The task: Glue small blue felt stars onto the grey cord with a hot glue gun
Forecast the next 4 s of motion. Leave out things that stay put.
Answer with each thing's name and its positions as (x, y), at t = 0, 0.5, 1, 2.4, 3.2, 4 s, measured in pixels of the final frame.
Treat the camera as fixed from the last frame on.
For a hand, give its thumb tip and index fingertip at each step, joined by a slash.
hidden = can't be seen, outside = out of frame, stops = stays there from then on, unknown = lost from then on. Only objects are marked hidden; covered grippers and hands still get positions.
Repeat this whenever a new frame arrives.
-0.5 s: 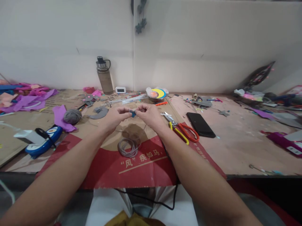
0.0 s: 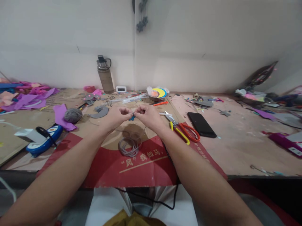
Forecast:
small blue felt star: (133, 117) (129, 112) (131, 112) (131, 110) (131, 115) (127, 108)
left hand: (133, 115)/(132, 116) (128, 109)/(127, 111) (130, 110)/(129, 111) (130, 109)/(129, 109) (131, 111)/(130, 113) (128, 106)/(126, 106)
right hand: (136, 113)/(135, 115) (132, 110)/(134, 113) (133, 108)/(135, 109) (133, 108)/(133, 110) stops

